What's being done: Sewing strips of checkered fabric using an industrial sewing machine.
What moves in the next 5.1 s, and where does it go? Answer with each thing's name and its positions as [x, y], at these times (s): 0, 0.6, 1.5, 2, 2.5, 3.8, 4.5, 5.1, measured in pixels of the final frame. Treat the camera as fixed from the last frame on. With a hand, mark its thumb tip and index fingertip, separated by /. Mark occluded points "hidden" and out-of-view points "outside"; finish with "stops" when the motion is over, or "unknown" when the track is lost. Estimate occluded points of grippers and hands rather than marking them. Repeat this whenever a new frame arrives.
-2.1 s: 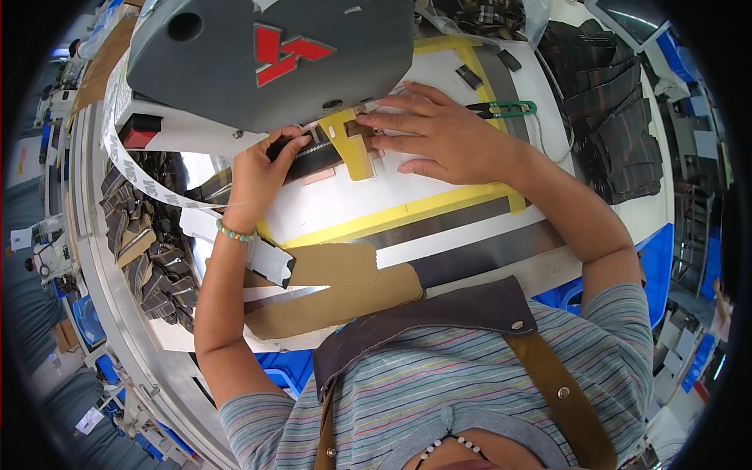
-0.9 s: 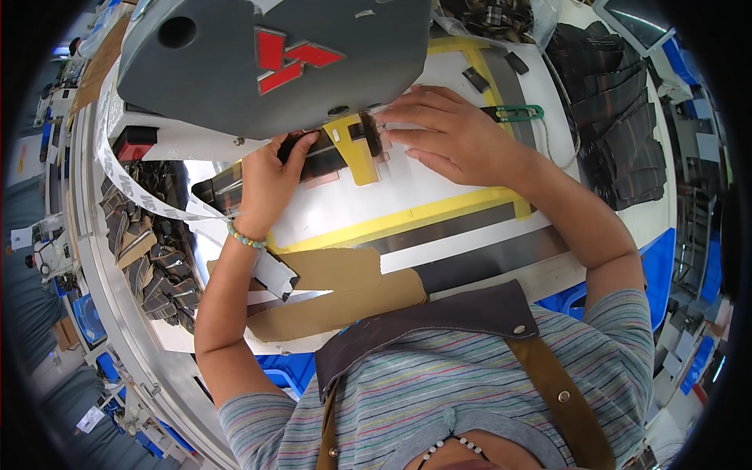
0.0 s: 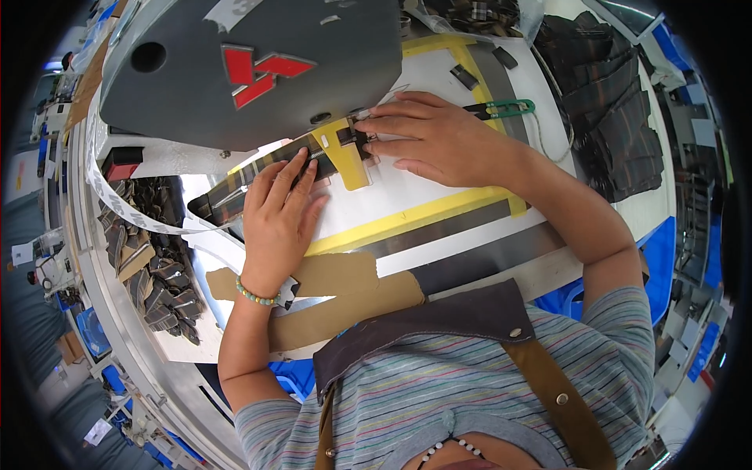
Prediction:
checkered fabric strap with tan and gray backing: [273, 172] [265, 177] [274, 174] [273, 174] [272, 174] [268, 178] [244, 186] [247, 184]
small dark fabric tab: [464, 76] [464, 76] [464, 76] [464, 76] [464, 76] [359, 182] [343, 140] [352, 137]
left hand: [318, 200]/[312, 162] [317, 203]/[312, 161] [318, 204]/[308, 156] [316, 208]/[310, 160] [317, 209]/[312, 161] [351, 193]/[358, 188] [326, 178]/[325, 153] [351, 194]/[349, 146]
right hand: [396, 165]/[374, 151] [397, 177]/[376, 155] [399, 184]/[373, 155] [399, 182]/[370, 147] [401, 183]/[373, 149] [374, 185]/[371, 184] [380, 146]/[359, 139] [380, 153]/[373, 143]

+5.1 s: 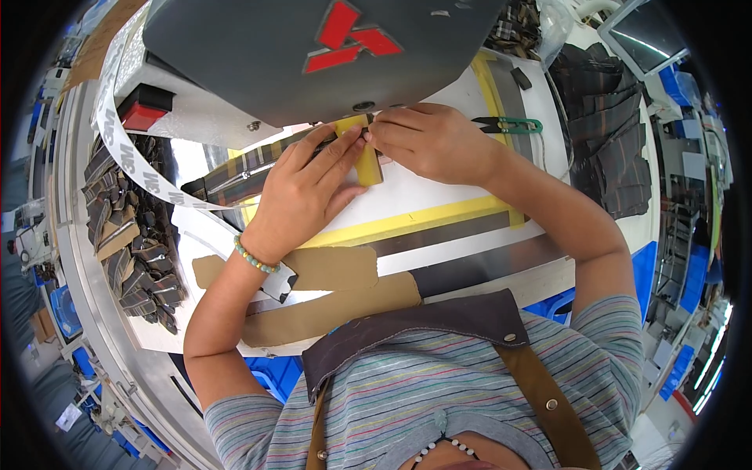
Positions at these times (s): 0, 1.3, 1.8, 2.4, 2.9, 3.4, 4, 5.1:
checkered fabric strap with tan and gray backing: [253, 168] [246, 160] [252, 161] [264, 164] [272, 170] [305, 208] [392, 200] [389, 200]
small dark fabric tab: [364, 134] hidden [375, 118] [364, 131] [364, 131] [364, 131] hidden hidden
left hand: [354, 191]/[360, 142] [358, 161]/[359, 115] [359, 174]/[360, 124] [254, 256]/[256, 220] [261, 204]/[256, 202] [385, 261]/[393, 227] [378, 187]/[376, 157] [378, 182]/[380, 139]
right hand: [388, 154]/[383, 142] [406, 115]/[399, 83] [411, 126]/[404, 93] [408, 167]/[387, 138] [429, 215]/[410, 208] [425, 151]/[421, 148] [399, 109]/[399, 105] [400, 102]/[400, 108]

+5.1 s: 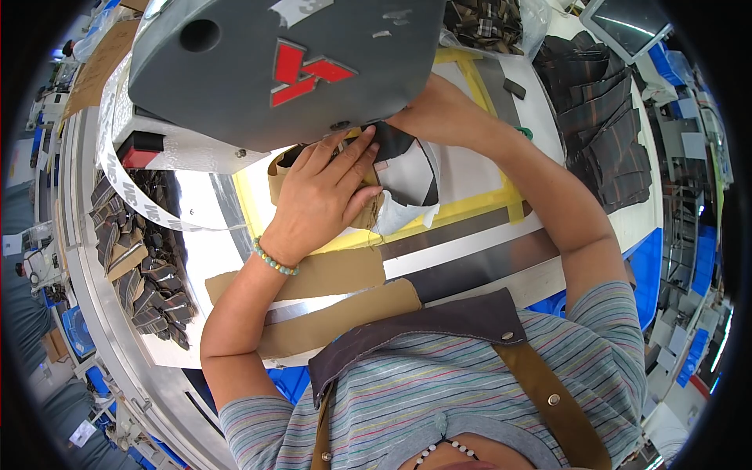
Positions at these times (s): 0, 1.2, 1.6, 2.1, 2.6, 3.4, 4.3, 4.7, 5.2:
checkered fabric strap with tan and gray backing: [383, 209] [377, 213] [382, 215] [373, 209] [368, 200] [357, 176] [371, 203] [374, 203] [377, 205]
left hand: [372, 192]/[371, 150] [351, 189]/[347, 156] [375, 198]/[371, 156] [352, 184]/[347, 148] [346, 176]/[341, 135] [330, 146]/[317, 143] [353, 146]/[340, 152] [358, 137]/[339, 150] [354, 177]/[352, 148]
right hand: [388, 112]/[390, 118] [427, 150]/[385, 162] [425, 150]/[385, 160] [423, 146]/[383, 158] [417, 133]/[380, 147] [409, 123]/[391, 121] [412, 166]/[382, 146] [414, 166]/[381, 151] [414, 166]/[383, 152]

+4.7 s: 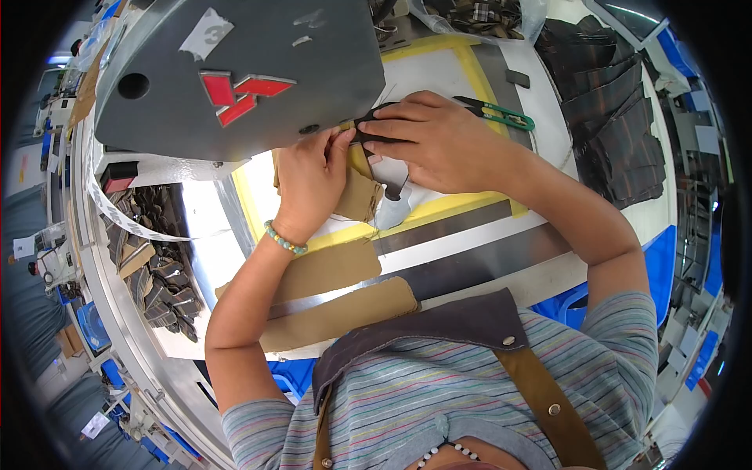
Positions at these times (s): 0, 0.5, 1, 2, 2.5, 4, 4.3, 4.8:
left hand: [350, 134]/[332, 148] [347, 175]/[344, 145] [360, 179]/[358, 141] [359, 184]/[361, 137] [350, 181]/[339, 143] [338, 149]/[332, 144] [349, 175]/[353, 141] [352, 176]/[357, 138]
right hand: [409, 161]/[373, 147] [409, 161]/[375, 148] [411, 158]/[368, 138] [404, 145]/[381, 120] [401, 115]/[384, 108] [404, 163]/[375, 152] [405, 161]/[377, 149] [409, 162]/[370, 143]

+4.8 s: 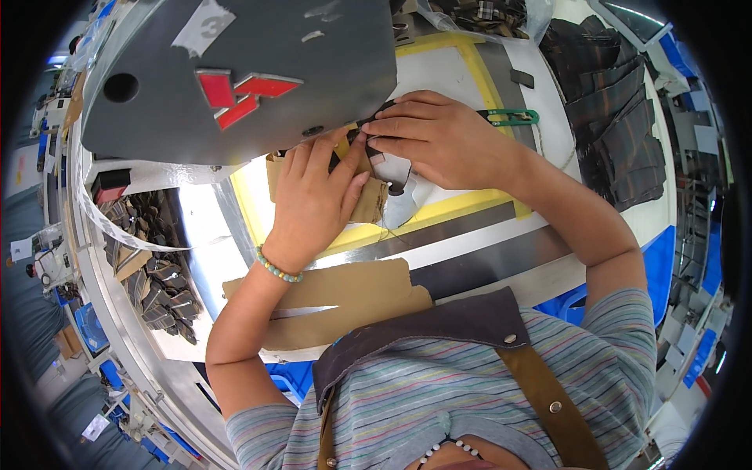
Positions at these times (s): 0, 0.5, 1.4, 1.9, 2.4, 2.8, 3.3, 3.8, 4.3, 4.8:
checkered fabric strap with tan and gray backing: [376, 200] [375, 199] [375, 200] [365, 173] [359, 165] [363, 179] [361, 187] [359, 185] [354, 175] [354, 169]
left hand: [355, 176]/[360, 137] [343, 175]/[337, 135] [346, 180]/[337, 135] [342, 152]/[329, 122] [337, 141]/[323, 124] [342, 150]/[330, 122] [344, 160]/[332, 122] [340, 162]/[329, 127] [274, 420]/[301, 390] outside/[334, 466]
right hand: [414, 162]/[374, 142] [414, 159]/[377, 139] [411, 158]/[376, 138] [398, 128]/[371, 114] [398, 117]/[383, 106] [395, 153]/[366, 137] [398, 136]/[377, 117] [400, 134]/[378, 119] [402, 126]/[380, 112] [398, 125]/[369, 114]

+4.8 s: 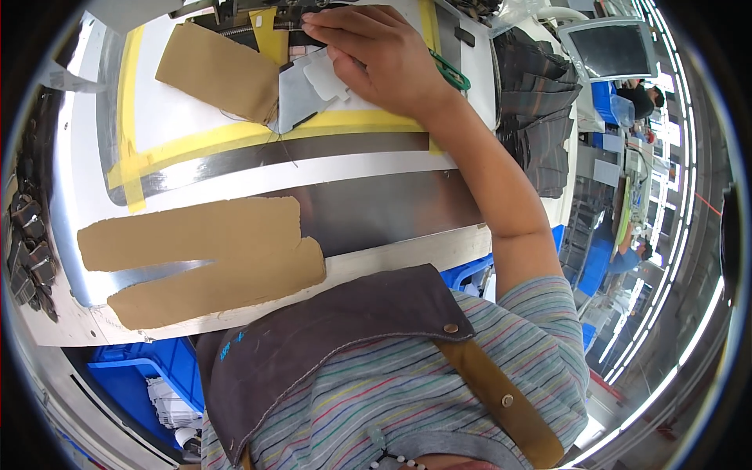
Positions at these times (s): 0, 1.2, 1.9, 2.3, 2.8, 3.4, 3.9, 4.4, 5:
checkered fabric strap with tan and gray backing: [264, 89] [253, 107] [264, 101] [264, 95] [266, 91] [265, 94] [265, 101] [265, 105] [265, 98]
right hand: [333, 54]/[309, 33] [333, 66]/[308, 42] [335, 66]/[313, 40] [334, 63]/[316, 39] [335, 57]/[318, 35] [336, 60]/[318, 39] stops

